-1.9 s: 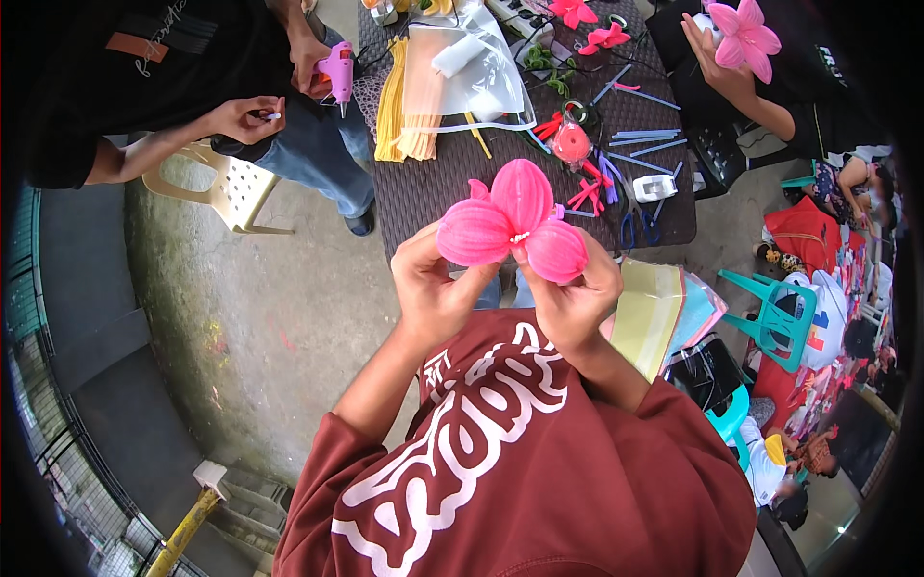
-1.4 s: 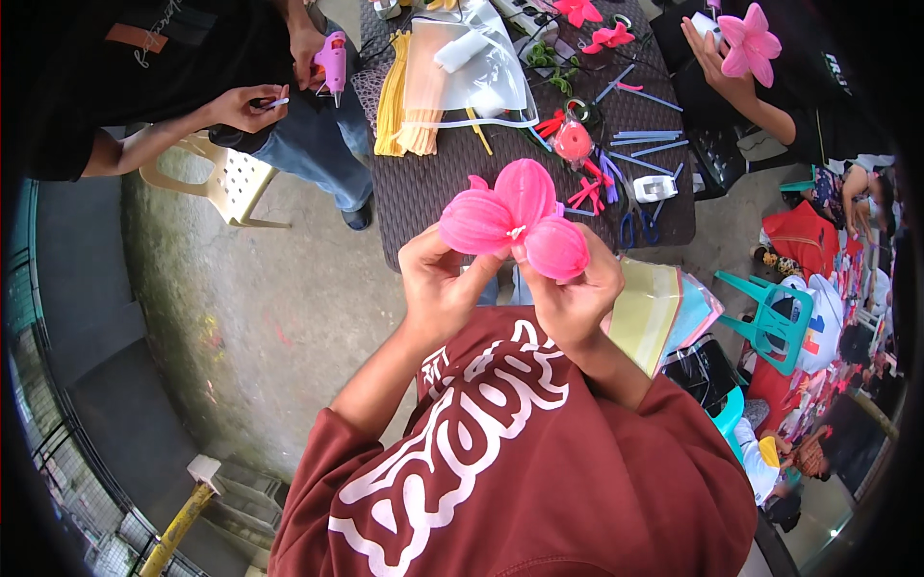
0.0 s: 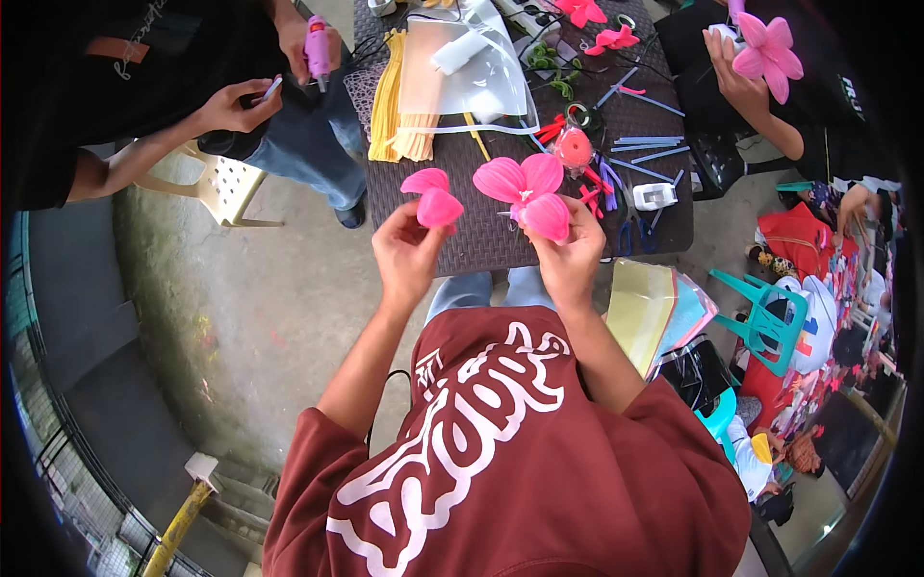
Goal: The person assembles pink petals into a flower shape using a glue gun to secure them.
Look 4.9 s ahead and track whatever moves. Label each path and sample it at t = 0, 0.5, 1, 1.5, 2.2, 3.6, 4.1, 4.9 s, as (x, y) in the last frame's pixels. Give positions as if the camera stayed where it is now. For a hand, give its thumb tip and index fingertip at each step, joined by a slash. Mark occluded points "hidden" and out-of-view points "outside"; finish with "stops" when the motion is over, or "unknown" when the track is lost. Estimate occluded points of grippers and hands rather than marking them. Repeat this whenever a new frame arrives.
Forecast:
pink three-petal flower piece with wire stem: (527, 193) (492, 209) (515, 216) (524, 189) (540, 162) (573, 215) (578, 240) (386, 210)
pink two-petal flower piece: (433, 198) (454, 223) (441, 229) (453, 217) (460, 196) (469, 209) (469, 212) (401, 232)
left hand: (450, 219)/(444, 209) (485, 241)/(466, 215) (469, 245)/(452, 220) (474, 244)/(465, 225) (484, 234)/(470, 203) (487, 245)/(482, 228) (496, 247)/(487, 232) (424, 253)/(420, 246)
right hand: (523, 224)/(541, 202) (505, 243)/(531, 198) (509, 259)/(528, 219) (510, 250)/(533, 220) (522, 239)/(540, 208) (526, 246)/(543, 221) (525, 246)/(540, 227) (449, 249)/(444, 230)

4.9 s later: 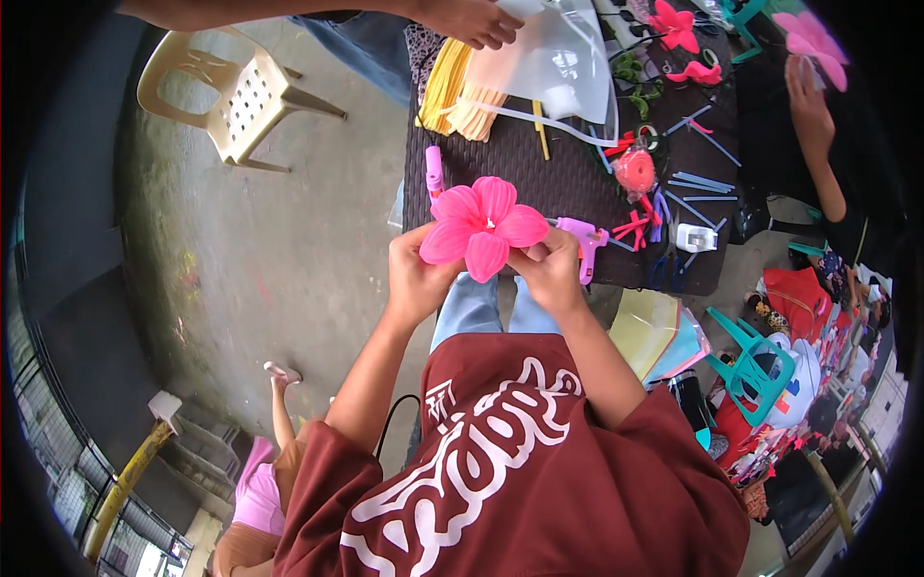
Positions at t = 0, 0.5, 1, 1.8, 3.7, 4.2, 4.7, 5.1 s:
pink three-petal flower piece with wire stem: (498, 225) (495, 182) (501, 199) stops
pink two-petal flower piece: (452, 224) (422, 196) (467, 212) (471, 228) (609, 227) (617, 230) (597, 227) (592, 233)
pink glue gun: (583, 239) (583, 239) (583, 239) (583, 236) (671, 322) (675, 324) (665, 326) (662, 331)
left hand: (471, 253)/(468, 243) (440, 207)/(439, 207) (483, 225)/(479, 218) (483, 233)/(470, 218) (620, 271)/(619, 252) (629, 271)/(626, 254) (607, 269)/(608, 256) (602, 273)/(601, 266)
right hand: (500, 254)/(499, 231) (486, 203)/(489, 194) (491, 212)/(489, 207) (564, 260)/(577, 270) (646, 324)/(649, 326) (650, 325)/(653, 328) (643, 329)/(647, 332) (640, 330)/(644, 333)

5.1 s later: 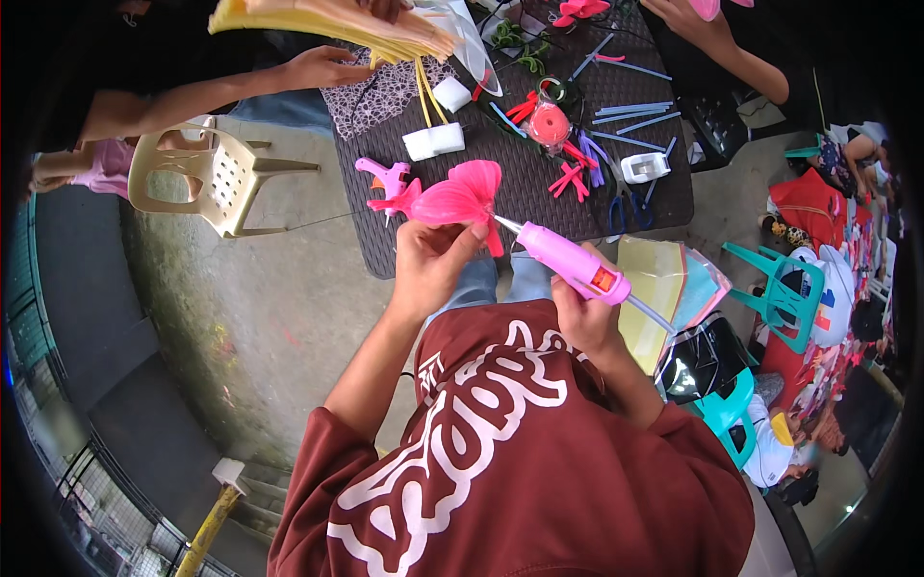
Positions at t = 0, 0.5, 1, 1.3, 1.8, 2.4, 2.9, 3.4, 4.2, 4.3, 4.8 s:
pink three-petal flower piece with wire stem: (400, 198) (400, 198) (400, 198) (400, 198) (400, 198) (400, 198) (400, 198) (400, 198) (407, 211) (412, 208) (433, 169)
pink two-petal flower piece: (461, 196) (459, 199) (468, 206) (462, 210) (462, 216) (413, 215) (373, 272) (351, 298) (328, 285) (333, 272) (360, 244)
pink glue gun: (572, 264) (578, 268) (575, 276) (574, 280) (569, 293) (554, 233) (524, 208) (503, 230) stops
left hand: (483, 228)/(485, 222) (481, 230)/(482, 223) (493, 236)/(493, 227) (489, 241)/(489, 229) (487, 246)/(488, 236) (442, 242)/(442, 229) (405, 292)/(397, 278) (376, 310)/(373, 303) (351, 296)/(351, 290) (356, 285)/(357, 279) (388, 263)/(389, 254)
right hand: (559, 273)/(565, 274) (560, 275)/(564, 276) (555, 281)/(564, 285) (556, 283)/(567, 289) (554, 289)/(564, 295) (542, 243)/(544, 242) (529, 227)/(545, 221) (428, 204)/(434, 199) (414, 179)/(418, 175) (424, 179)/(428, 176) (490, 196)/(494, 184)

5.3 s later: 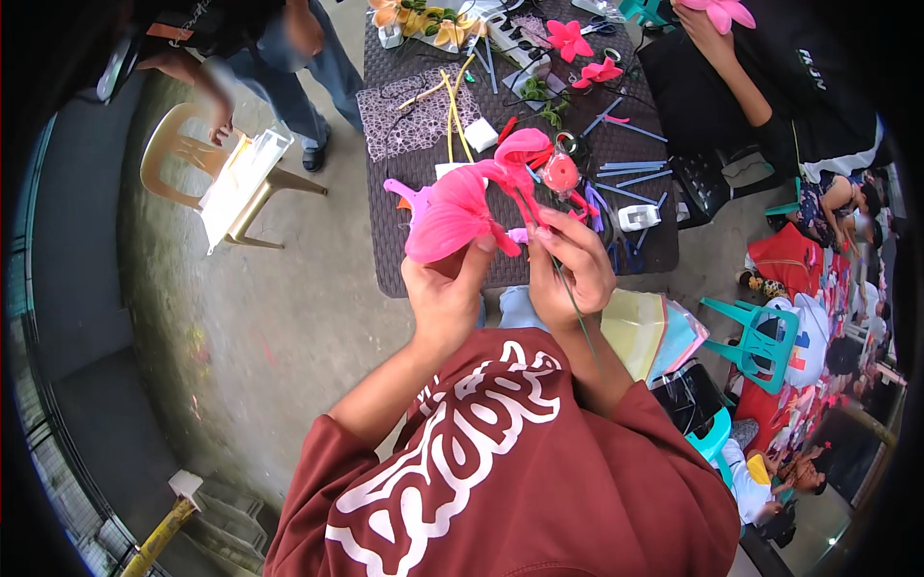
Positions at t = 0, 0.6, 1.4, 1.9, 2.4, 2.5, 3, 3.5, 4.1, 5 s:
pink three-petal flower piece with wire stem: (517, 162) (538, 162) (572, 188) (579, 213) (571, 222) (590, 224) (649, 258) (622, 303) (612, 310) (604, 266)
pink two-petal flower piece: (453, 215) (460, 221) (482, 222) (500, 237) (491, 236) (495, 236) (421, 236) (527, 304) (528, 295) (522, 256)
left hand: (489, 238)/(485, 224) (495, 239)/(509, 211) (523, 249)/(526, 227) (539, 269)/(536, 247) (533, 274)/(532, 248) (535, 273)/(533, 252) (477, 257)/(471, 232) (544, 336)/(541, 279) (552, 326)/(546, 276) (536, 294)/(524, 276)
right hand: (532, 230)/(546, 228) (537, 243)/(543, 246) (569, 254)/(590, 244) (586, 249)/(602, 236) (573, 257)/(594, 218) (584, 257)/(601, 214) (643, 300)/(627, 232) (591, 321)/(605, 277) (573, 327)/(609, 302) (579, 284)/(601, 264)

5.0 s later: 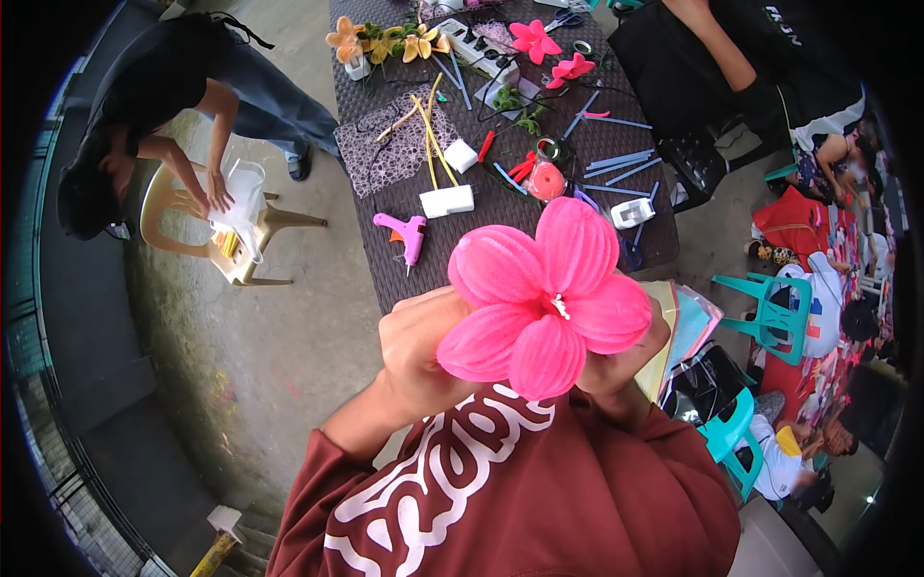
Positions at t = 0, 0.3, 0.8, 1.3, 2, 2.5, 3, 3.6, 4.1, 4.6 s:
pink three-petal flower piece with wire stem: (575, 303) (573, 300) (575, 299) (567, 295) (556, 313) (551, 300) (547, 319) (552, 344) (545, 330) (543, 303)
pink two-petal flower piece: (492, 303) (493, 301) (495, 301) (491, 299) (482, 315) (473, 304) (471, 322) (480, 345) (478, 324) (477, 296)
left hand: (512, 337)/(495, 324) (510, 332)/(494, 318) (513, 330)/(495, 319) (510, 329)/(491, 324) (504, 343)/(487, 339) (498, 332)/(485, 320) (495, 345)/(481, 331) (520, 370)/(502, 358) (517, 351)/(499, 344) (517, 332)/(502, 318)
right hand: (552, 323)/(574, 299) (550, 322)/(570, 300) (552, 321)/(571, 300) (551, 320)/(565, 297) (541, 336)/(552, 314) (537, 332)/(550, 305) (532, 345)/(545, 319) (539, 363)/(557, 346) (532, 353)/(549, 333) (537, 331)/(548, 306)

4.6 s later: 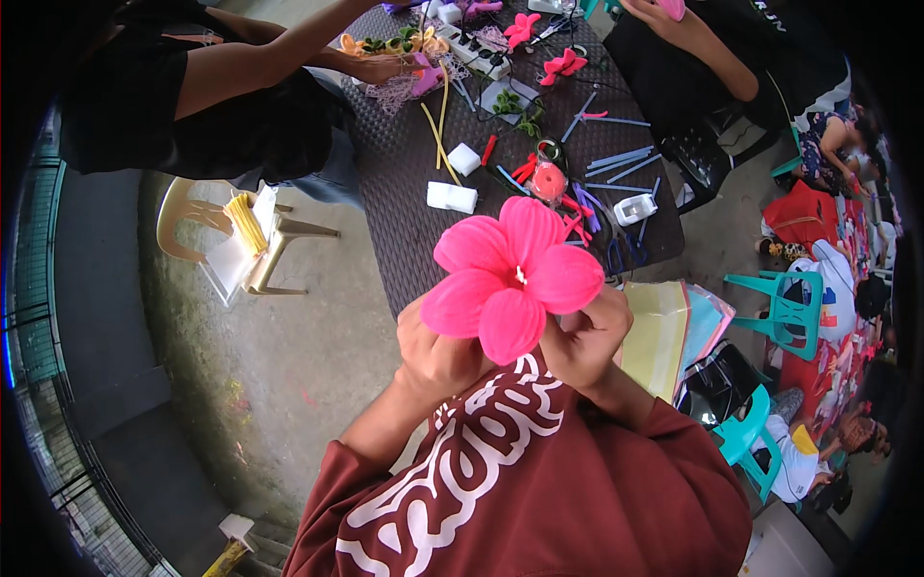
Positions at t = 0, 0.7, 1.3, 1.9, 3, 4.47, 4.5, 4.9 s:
pink three-petal flower piece with wire stem: (533, 280) (460, 218) (526, 281) (542, 281) (546, 303) (506, 300) stops
pink two-petal flower piece: (468, 274) (409, 206) (462, 254) (493, 234) (506, 251) (458, 261) stops
left hand: (510, 310)/(492, 293) (458, 243)/(449, 235) (490, 305)/(481, 286) (458, 235)/(466, 214) (467, 249)/(471, 238) (470, 244)/(464, 198) (472, 248)/(466, 201) (475, 236)/(465, 204)
right hand: (529, 309)/(538, 282) (496, 279)/(495, 243) (506, 309)/(505, 262) (523, 296)/(531, 262) (524, 302)/(536, 265) (487, 316)/(495, 265) (487, 318)/(497, 264) (487, 318)/(504, 261)

